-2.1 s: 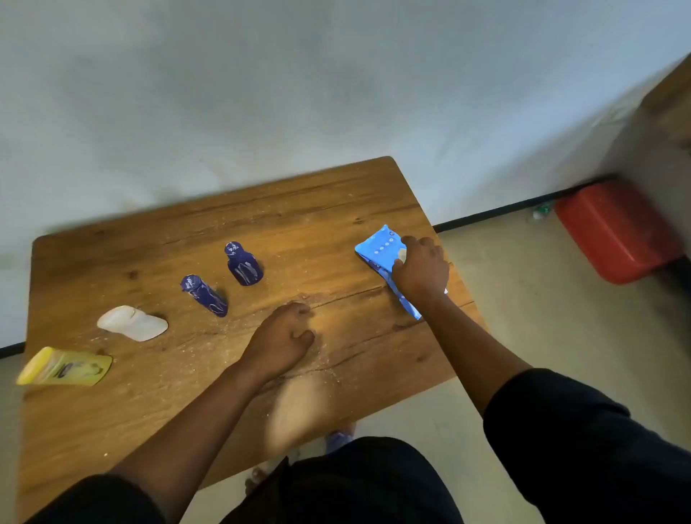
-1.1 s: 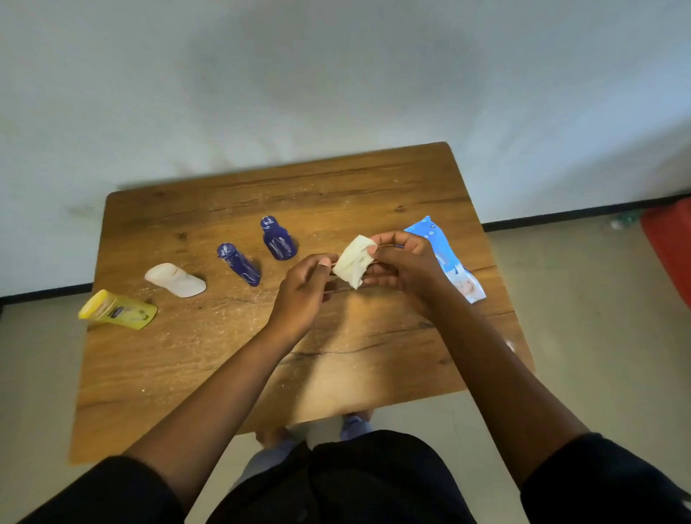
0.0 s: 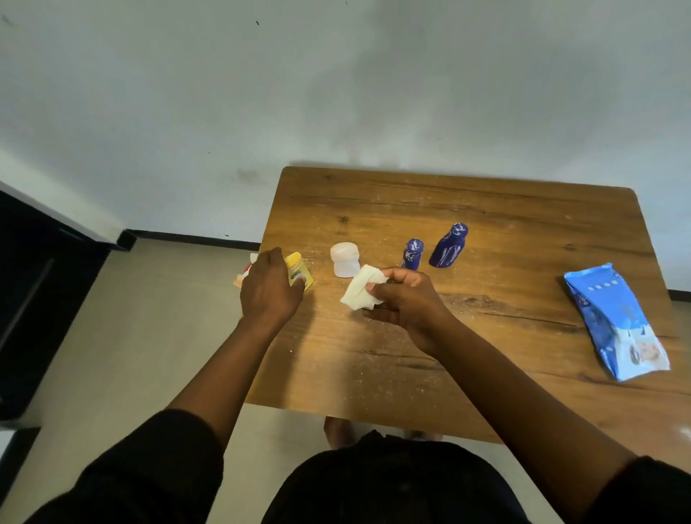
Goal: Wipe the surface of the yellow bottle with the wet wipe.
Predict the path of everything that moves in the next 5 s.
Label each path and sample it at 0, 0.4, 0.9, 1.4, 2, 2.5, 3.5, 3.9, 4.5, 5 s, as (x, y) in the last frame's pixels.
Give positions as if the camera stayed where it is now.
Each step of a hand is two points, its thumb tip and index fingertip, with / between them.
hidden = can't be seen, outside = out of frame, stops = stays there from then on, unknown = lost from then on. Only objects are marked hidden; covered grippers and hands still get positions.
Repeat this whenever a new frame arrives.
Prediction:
white wet wipe: (363, 287) (336, 286) (313, 281) (337, 282) (415, 302) (387, 276) (378, 247) (365, 259) (402, 251) (383, 284)
yellow lotion bottle: (298, 271) (293, 270) (289, 268) (320, 267) (372, 277) (363, 265) (366, 294) (366, 302) (380, 305) (379, 311)
left hand: (303, 279)/(281, 255) (292, 274)/(283, 263) (282, 265)/(278, 258) (319, 275)/(325, 270) (355, 276)/(354, 271) (364, 274)/(365, 269) (359, 257)/(374, 243) (341, 253)/(390, 255) (355, 257)/(409, 265) (361, 260)/(406, 265)
right hand: (369, 290)/(368, 283) (342, 287)/(341, 279) (320, 278)/(322, 264) (348, 281)/(339, 270) (427, 307)/(417, 298) (401, 295)/(391, 277) (394, 261)/(382, 238) (378, 281)/(369, 260) (420, 272)/(412, 249) (402, 311)/(388, 285)

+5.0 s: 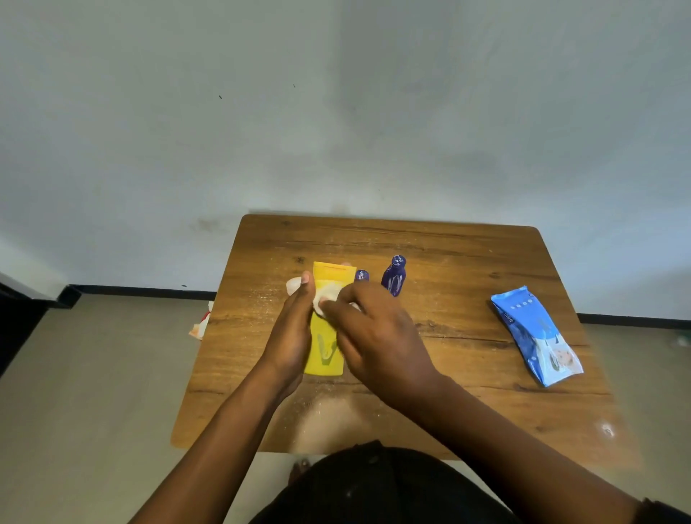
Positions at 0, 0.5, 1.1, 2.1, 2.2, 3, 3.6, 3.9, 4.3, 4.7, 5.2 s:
white wet wipe: (326, 297) (322, 324) (312, 318) (346, 278) (345, 296) (361, 281) (366, 286) (350, 293) (369, 259) (335, 319) (328, 290)
yellow lotion bottle: (326, 324) (326, 305) (318, 301) (325, 310) (323, 315) (341, 317) (352, 318) (332, 301) (344, 307) (331, 295) (322, 305)
left hand: (307, 277)/(346, 282) (304, 271)/(341, 284) (300, 270)/(339, 282) (336, 300)/(347, 275) (337, 304)/(346, 285) (355, 319)/(348, 282) (379, 329)/(351, 290) (360, 315)/(340, 281) (348, 283)/(359, 256) (328, 277)/(345, 263) (322, 273)/(338, 265)
right hand: (343, 320)/(330, 297) (336, 348)/(323, 323) (330, 330)/(312, 317) (350, 298)/(342, 282) (349, 314)/(340, 299) (357, 280)/(350, 270) (372, 294)/(360, 272) (365, 326)/(351, 302) (382, 285)/(374, 263) (352, 336)/(339, 317) (348, 312)/(335, 293)

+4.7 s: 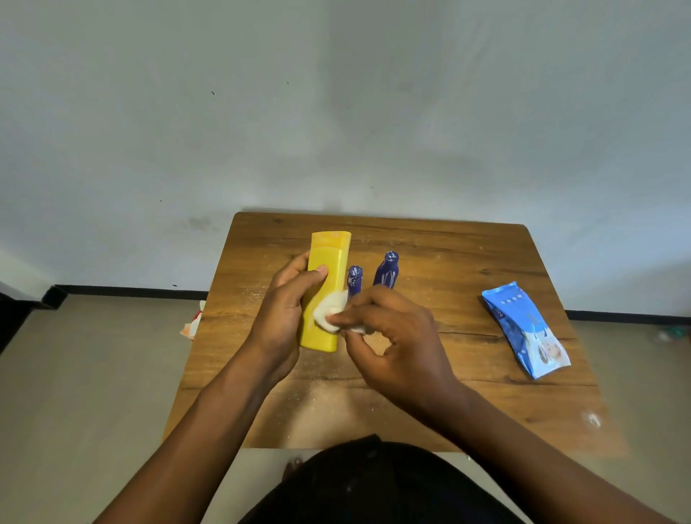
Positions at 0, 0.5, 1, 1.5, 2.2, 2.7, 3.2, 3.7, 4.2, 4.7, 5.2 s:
white wet wipe: (330, 310) (324, 282) (340, 237) (313, 292) (305, 282) (307, 287) (306, 299) (329, 218) (333, 247) (337, 223) (337, 225)
yellow lotion bottle: (326, 287) (317, 297) (322, 300) (306, 269) (300, 260) (300, 265) (304, 254) (330, 279) (328, 280) (325, 276) (336, 290)
left hand: (323, 269)/(340, 256) (317, 265)/(333, 258) (322, 275)/(337, 264) (303, 252)/(316, 258) (294, 244)/(313, 238) (293, 251)/(311, 248) (246, 218)/(318, 220) (276, 226)/(345, 223) (276, 226)/(345, 236) (271, 229)/(341, 225) (302, 224)/(359, 225)
right hand: (347, 326)/(334, 308) (343, 304)/(330, 284) (355, 256)/(341, 241) (334, 306)/(319, 292) (322, 301)/(311, 286) (322, 306)/(314, 290) (333, 316)/(318, 307) (346, 235)/(340, 226) (349, 266)/(337, 256) (355, 249)/(345, 227) (356, 251)/(346, 230)

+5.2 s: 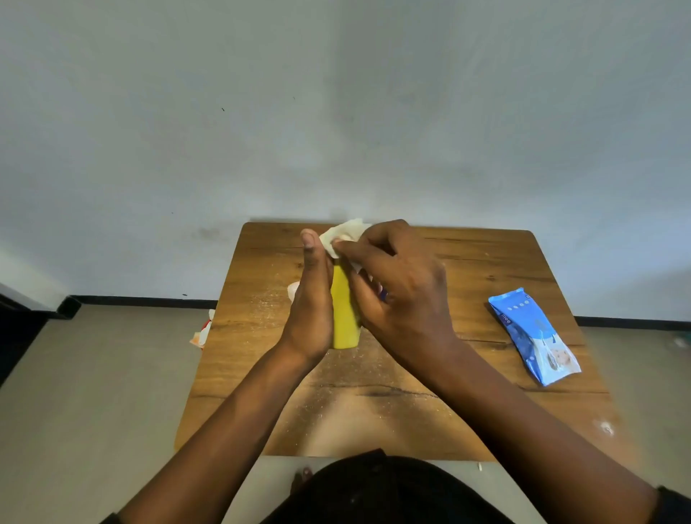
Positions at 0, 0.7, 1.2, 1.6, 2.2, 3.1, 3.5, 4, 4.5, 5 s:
white wet wipe: (342, 234) (333, 245) (344, 253) (349, 253) (351, 249) (367, 234) (355, 235) (382, 219) (321, 303) (314, 272)
yellow lotion bottle: (342, 297) (340, 298) (342, 301) (344, 305) (351, 309) (349, 301) (332, 290) (325, 288) (312, 273) (315, 286)
left hand: (309, 234)/(364, 234) (325, 256)/(353, 266) (331, 257)/(362, 269) (335, 259)/(365, 274) (346, 258)/(372, 283) (339, 253)/(369, 285) (317, 241)/(356, 264) (304, 239)/(354, 260) (285, 241)/(333, 249) (290, 240)/(337, 255)
right hand: (361, 259)/(351, 239) (362, 265)/(340, 235) (362, 263)/(347, 240) (360, 266)/(349, 241) (358, 252)/(354, 250) (359, 231)/(357, 244) (366, 256)/(352, 242) (388, 228)/(375, 219) (326, 331)/(315, 299) (333, 292)/(312, 275)

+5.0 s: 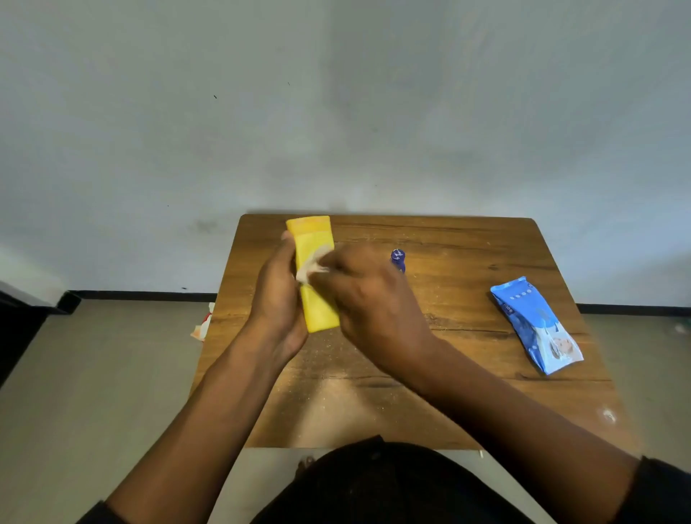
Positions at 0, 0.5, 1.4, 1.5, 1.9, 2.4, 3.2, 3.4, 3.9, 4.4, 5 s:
white wet wipe: (313, 265) (310, 243) (381, 253) (375, 244) (324, 298) (318, 296) (357, 268) (325, 293) (314, 264) (300, 259) (282, 278)
yellow lotion bottle: (315, 279) (318, 277) (296, 248) (296, 257) (306, 268) (322, 271) (295, 283) (291, 280) (277, 269) (266, 269) (244, 252)
left hand: (288, 233)/(337, 247) (295, 231)/(334, 239) (271, 224)/(290, 223) (275, 230)/(297, 228) (272, 234)/(311, 242) (280, 232)/(335, 245) (260, 259)/(300, 254) (259, 259)/(294, 251) (243, 246)/(278, 238) (232, 245)/(266, 239) (206, 228)/(237, 222)
right hand: (334, 285)/(311, 268) (333, 262)/(319, 250) (367, 257)/(375, 241) (373, 247)/(370, 227) (343, 308)/(329, 291) (338, 307)/(330, 299) (355, 276)/(355, 260) (324, 306)/(320, 291) (315, 275)/(315, 259) (306, 274)/(308, 256) (276, 280)/(276, 267)

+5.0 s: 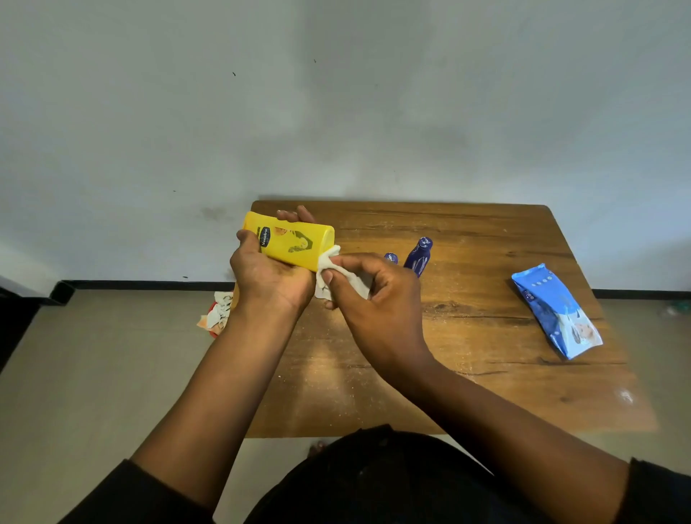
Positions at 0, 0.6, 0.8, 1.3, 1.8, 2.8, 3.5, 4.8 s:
white wet wipe: (337, 268) (342, 263) (345, 272) (342, 287) (353, 279) (392, 307) (385, 315) (386, 321)
yellow lotion bottle: (288, 241) (301, 243) (303, 238) (335, 244) (352, 260) (306, 256) (297, 305) (300, 323)
left hand: (249, 216)/(282, 209) (264, 212)/(294, 210) (264, 206)/(299, 205) (280, 208)/(349, 212) (301, 209)/(371, 233) (289, 209)/(303, 220) (302, 305)/(299, 290) (324, 285)/(311, 260)
right hand: (332, 271)/(330, 257) (353, 275)/(350, 260) (361, 281)/(352, 268) (361, 300)/(351, 291) (368, 290)/(360, 283) (398, 318)/(393, 309) (387, 316)/(384, 305) (389, 313)/(382, 308)

